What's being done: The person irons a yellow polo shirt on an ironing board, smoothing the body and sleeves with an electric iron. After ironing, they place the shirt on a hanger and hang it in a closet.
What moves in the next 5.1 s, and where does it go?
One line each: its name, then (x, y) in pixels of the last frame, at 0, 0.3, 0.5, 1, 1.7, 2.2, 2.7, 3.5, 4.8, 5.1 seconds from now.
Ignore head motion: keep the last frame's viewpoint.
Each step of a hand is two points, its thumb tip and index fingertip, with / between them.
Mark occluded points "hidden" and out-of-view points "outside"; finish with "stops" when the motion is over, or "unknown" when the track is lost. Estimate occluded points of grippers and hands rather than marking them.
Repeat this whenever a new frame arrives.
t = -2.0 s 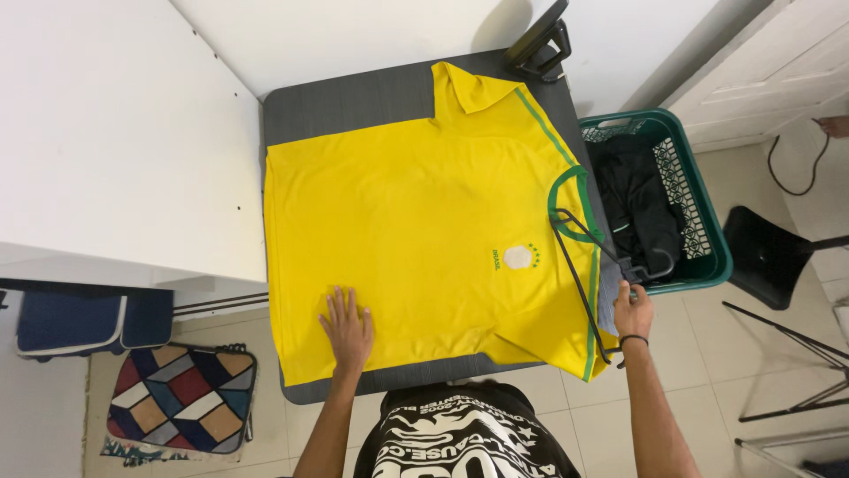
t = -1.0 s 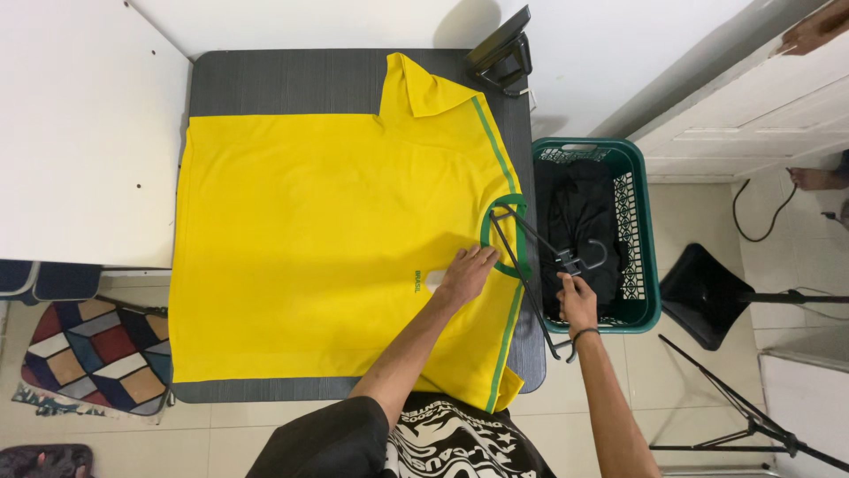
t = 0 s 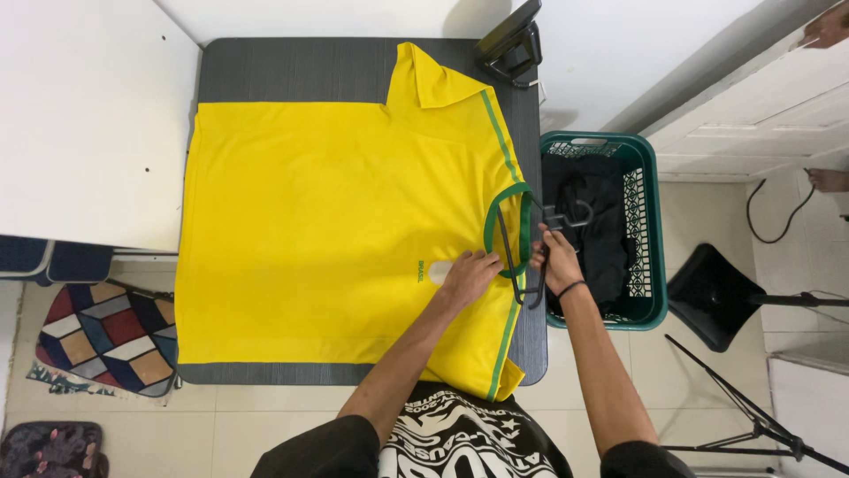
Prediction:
black plastic hanger: (531, 228) (521, 213) (522, 202) (518, 210) (536, 246) (533, 246) (529, 246) (537, 242) (541, 252) (546, 249)
left hand: (488, 275)/(498, 269) (485, 282)/(494, 278) (489, 289)/(496, 282) (499, 280)/(500, 269) (485, 260)/(486, 229) (427, 259)/(423, 230) (384, 286)/(378, 259) (374, 315)/(365, 289) (502, 313)/(513, 288) (502, 284)/(515, 260)
right hand: (546, 235)/(538, 229) (530, 213)/(524, 208) (528, 201)/(522, 197) (515, 214)/(510, 216) (543, 265)/(544, 266) (495, 193)/(505, 168) (518, 213)/(537, 194) (503, 155)/(510, 145) (570, 258)/(587, 268) (589, 257)/(584, 256)

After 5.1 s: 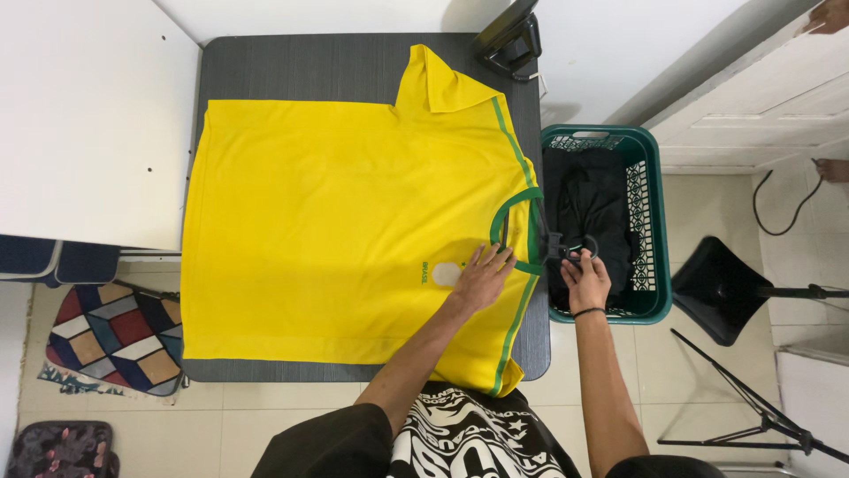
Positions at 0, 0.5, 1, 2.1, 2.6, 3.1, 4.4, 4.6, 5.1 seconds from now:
yellow shirt with green collar: (363, 228) (367, 233) (362, 235) (317, 263) (304, 302) (289, 337) (91, 366) (65, 350) outside
black plastic hanger: (544, 244) (545, 242) (548, 235) (394, 260) (321, 267) (239, 301) outside outside outside
left hand: (500, 281)/(513, 256) (474, 300)/(483, 274) (394, 313)/(390, 284) (320, 226)/(301, 184) (264, 279)/(269, 273) (229, 374)/(243, 364) outside outside outside
right hand: (586, 252)/(582, 251) (535, 259)/(544, 258) (542, 252)/(553, 247) (413, 286)/(414, 279) (338, 282)/(337, 270) (250, 305)/(249, 295) outside outside outside

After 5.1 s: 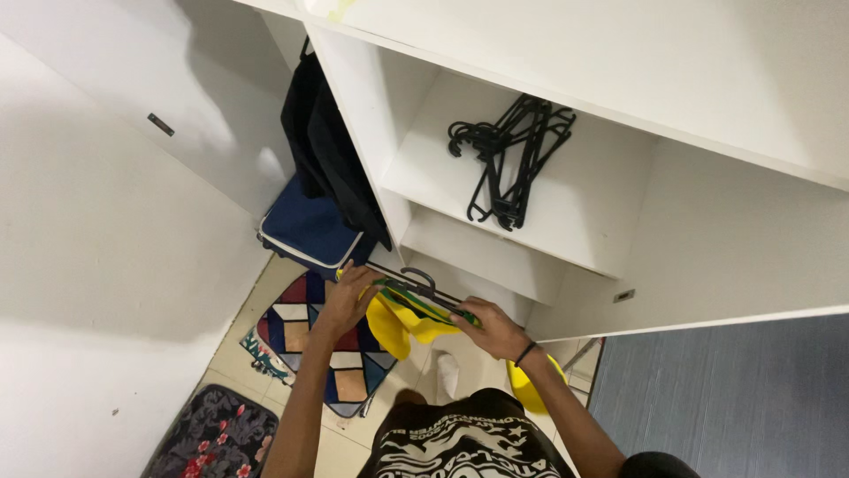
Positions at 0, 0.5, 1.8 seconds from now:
yellow shirt with green collar: (418, 321) (322, 256) (281, 109)
black plastic hanger: (415, 292) (319, 233) (315, 25)
left hand: (378, 285)/(382, 276) (290, 216)/(294, 205) (271, 68)/(278, 54)
right hand: (453, 319)/(455, 314) (337, 262)/(339, 269) (306, 12)/(324, 24)

